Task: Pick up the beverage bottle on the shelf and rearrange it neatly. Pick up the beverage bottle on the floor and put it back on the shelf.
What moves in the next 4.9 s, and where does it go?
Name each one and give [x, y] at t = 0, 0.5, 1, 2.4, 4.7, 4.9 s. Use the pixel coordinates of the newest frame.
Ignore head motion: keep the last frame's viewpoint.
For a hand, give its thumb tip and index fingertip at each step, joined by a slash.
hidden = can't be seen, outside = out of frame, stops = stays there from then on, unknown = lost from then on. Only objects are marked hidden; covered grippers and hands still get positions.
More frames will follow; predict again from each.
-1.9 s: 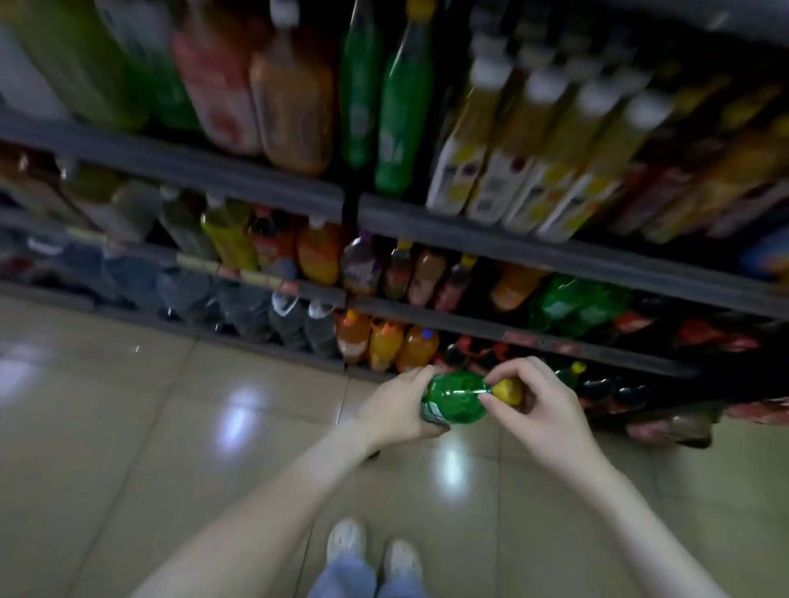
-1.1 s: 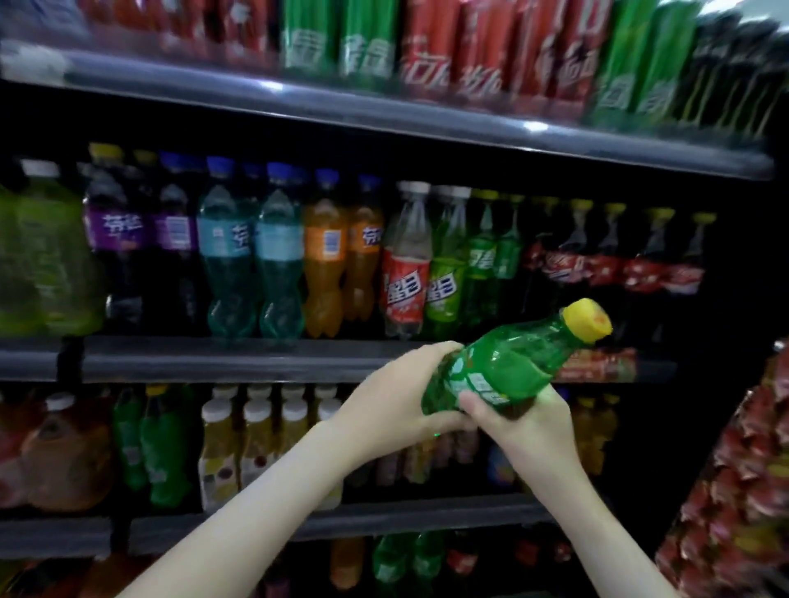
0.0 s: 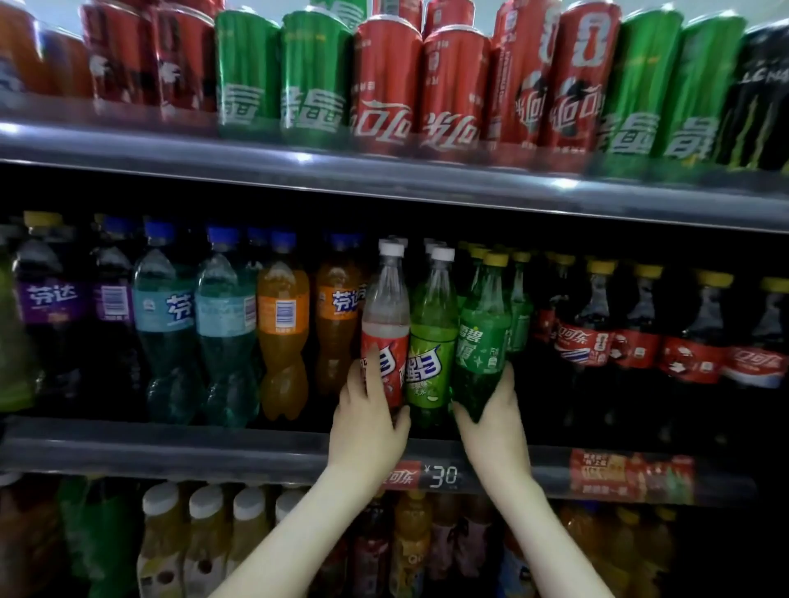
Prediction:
left hand: [409, 405]/[370, 340] outside outside [373, 512]/[381, 474] outside outside
right hand: [453, 402]/[503, 357] outside outside [419, 474]/[450, 429] outside outside

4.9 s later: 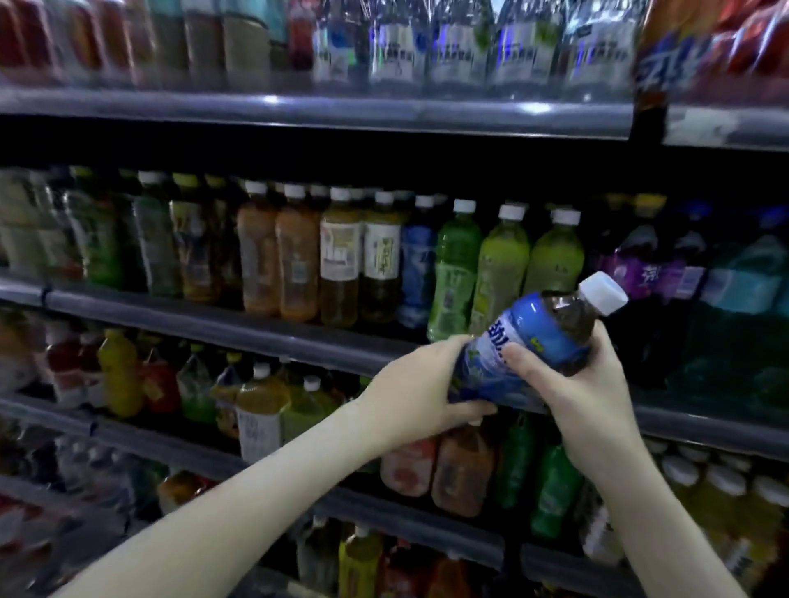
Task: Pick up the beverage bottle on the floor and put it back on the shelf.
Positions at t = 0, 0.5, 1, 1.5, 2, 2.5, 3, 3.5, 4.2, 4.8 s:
blue-label iced tea bottle with white cap: [524, 345] [406, 254] [403, 266] [405, 273] stops
dark juice bottle with pink label and yellow cap: outside outside outside outside outside outside outside [447, 574] [690, 550] outside
left hand: [494, 399]/[481, 335] [413, 298]/[390, 279] [421, 299]/[387, 276] [392, 447]/[401, 423] outside outside outside outside/[466, 523] outside/[704, 546] outside
right hand: [492, 356]/[532, 314] [418, 295]/[452, 238] [460, 335]/[478, 282] [417, 487]/[428, 440] outside outside outside [433, 577]/[451, 535] [664, 533]/[688, 510] outside

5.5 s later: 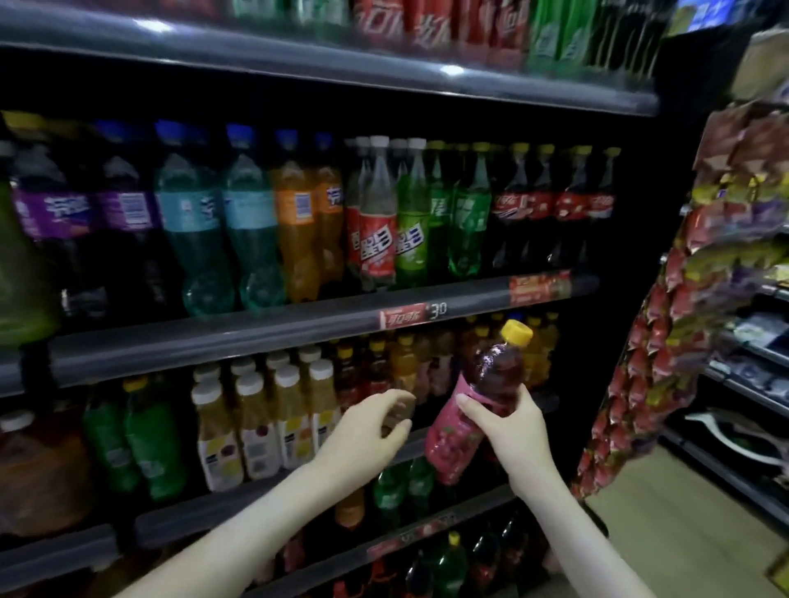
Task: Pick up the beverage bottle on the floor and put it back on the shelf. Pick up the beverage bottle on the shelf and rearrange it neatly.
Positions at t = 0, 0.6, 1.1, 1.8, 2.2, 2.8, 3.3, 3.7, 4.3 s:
dark juice bottle with pink label and yellow cap: [476, 402] [562, 356] [575, 369] [533, 361] [496, 361] [503, 360] stops
orange Fanta bottle with blue cap: [505, 361] [505, 361] [511, 353] [503, 373] [461, 380] [479, 333] [467, 242] [358, 218] [337, 213]
left hand: [412, 415]/[419, 392] [501, 363]/[501, 349] [529, 341]/[499, 312] [528, 375]/[503, 349] [477, 368]/[454, 347] [512, 304]/[480, 278] [378, 232]/[357, 207] [297, 250]/[263, 186] [285, 259]/[268, 198]
right hand: [453, 400]/[476, 376] [544, 359]/[564, 337] [563, 372]/[580, 350] [525, 369]/[533, 344] [489, 369]/[499, 353] [483, 354]/[471, 316] [458, 267]/[456, 238] [336, 226]/[366, 207] [324, 262]/[361, 193]

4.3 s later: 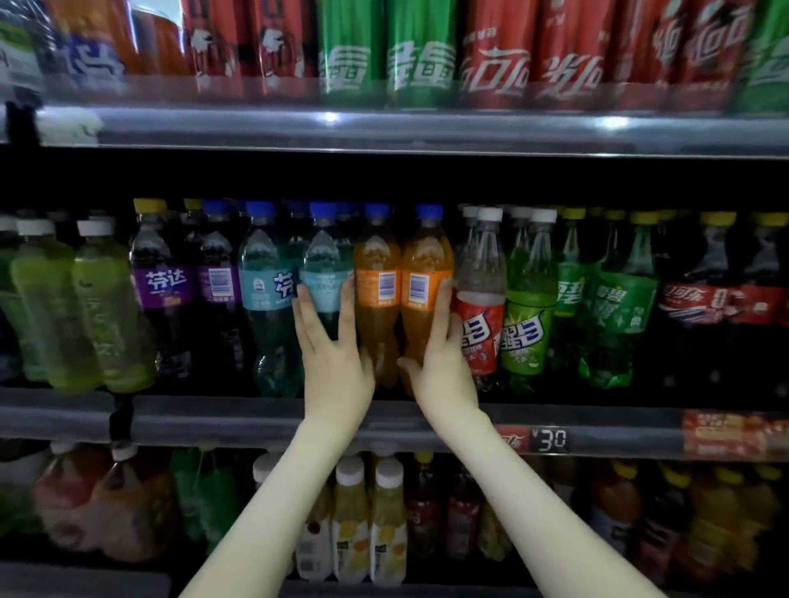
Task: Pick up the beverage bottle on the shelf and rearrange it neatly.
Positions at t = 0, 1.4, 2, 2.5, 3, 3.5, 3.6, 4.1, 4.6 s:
orange Fanta bottle with blue cap: [425, 296] hidden hidden hidden [424, 315] [424, 315] [424, 315] [424, 315] hidden
peach juice bottle with black cap: hidden outside outside outside outside [541, 524] [541, 515] [540, 520] hidden
left hand: [359, 344]/[344, 279] outside outside outside outside [488, 589]/[489, 512] [486, 591]/[488, 518] outside/[392, 567] outside
right hand: [402, 352]/[453, 279] outside outside outside outside [520, 527]/[554, 517] [520, 516]/[554, 509] [465, 582]/[493, 555] outside

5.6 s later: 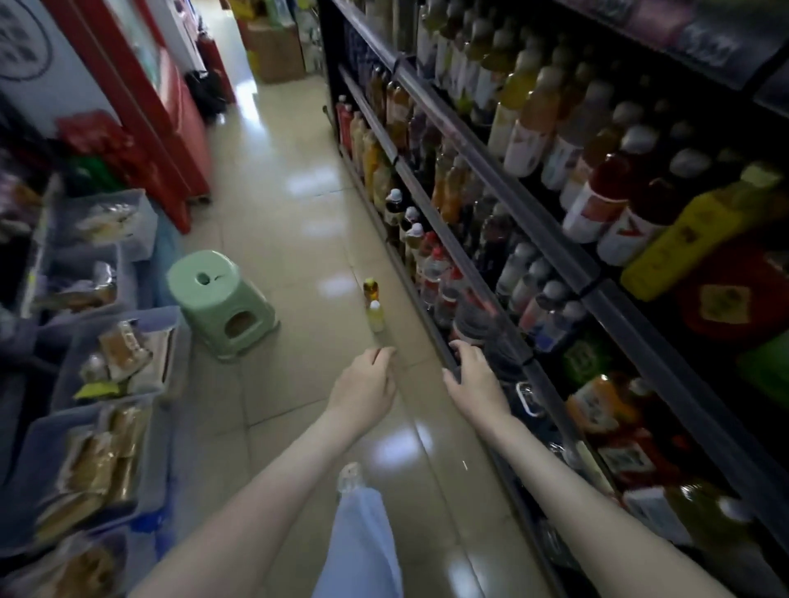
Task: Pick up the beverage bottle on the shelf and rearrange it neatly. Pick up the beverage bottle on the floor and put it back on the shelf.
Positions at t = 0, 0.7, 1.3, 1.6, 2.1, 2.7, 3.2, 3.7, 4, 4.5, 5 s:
yellow-green drink bottle with white cap and label: [376, 317] [376, 317] [366, 302] [366, 216] [442, 63] outside outside outside outside outside [669, 198]
left hand: [387, 374]/[391, 347] [340, 259]/[340, 253] [343, 288]/[346, 279] [355, 216]/[358, 206] [405, 65]/[430, 28] outside outside outside outside outside [581, 118]/[616, 97]
right hand: [444, 368]/[450, 342] [375, 276]/[380, 268] [364, 292]/[368, 289] [356, 185]/[361, 178] [381, 42]/[413, 31] outside outside outside outside outside [600, 139]/[692, 148]

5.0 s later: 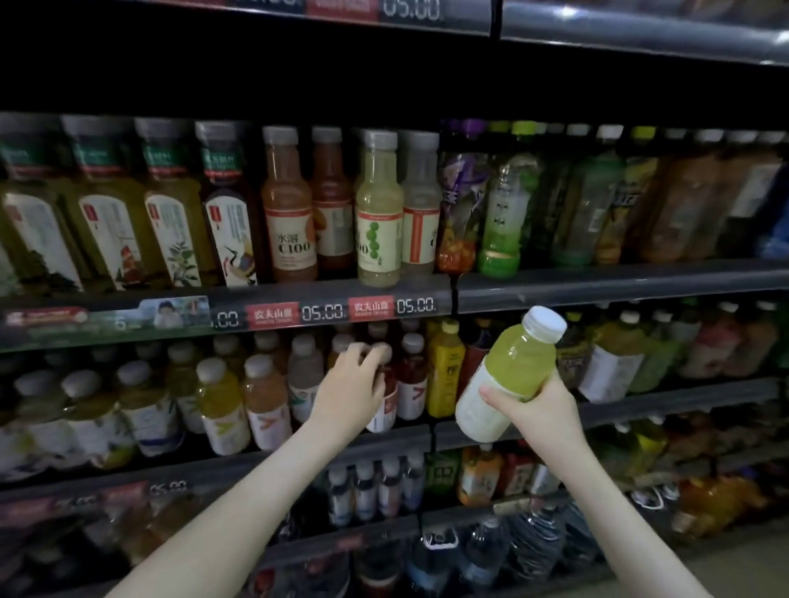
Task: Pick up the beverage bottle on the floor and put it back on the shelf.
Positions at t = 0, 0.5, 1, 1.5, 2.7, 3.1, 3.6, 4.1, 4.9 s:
yellow-green drink bottle with white cap and label: [509, 376] [481, 385] [475, 385] [478, 389] [356, 422] [333, 419] [194, 442] [167, 425] [177, 419]
left hand: [380, 377]/[384, 350] [393, 375]/[381, 341] [387, 394]/[380, 373] [385, 393]/[376, 341] [277, 419]/[273, 380] [256, 415]/[260, 372] [197, 477]/[178, 441] [130, 452]/[134, 405] [127, 443]/[133, 371]
right hand: [481, 388]/[512, 355] [459, 397]/[485, 365] [460, 401]/[477, 367] [464, 404]/[478, 372] [333, 439]/[361, 403] [311, 439]/[335, 399] [154, 481]/[193, 420] [144, 441]/[178, 405] [204, 442]/[177, 391]

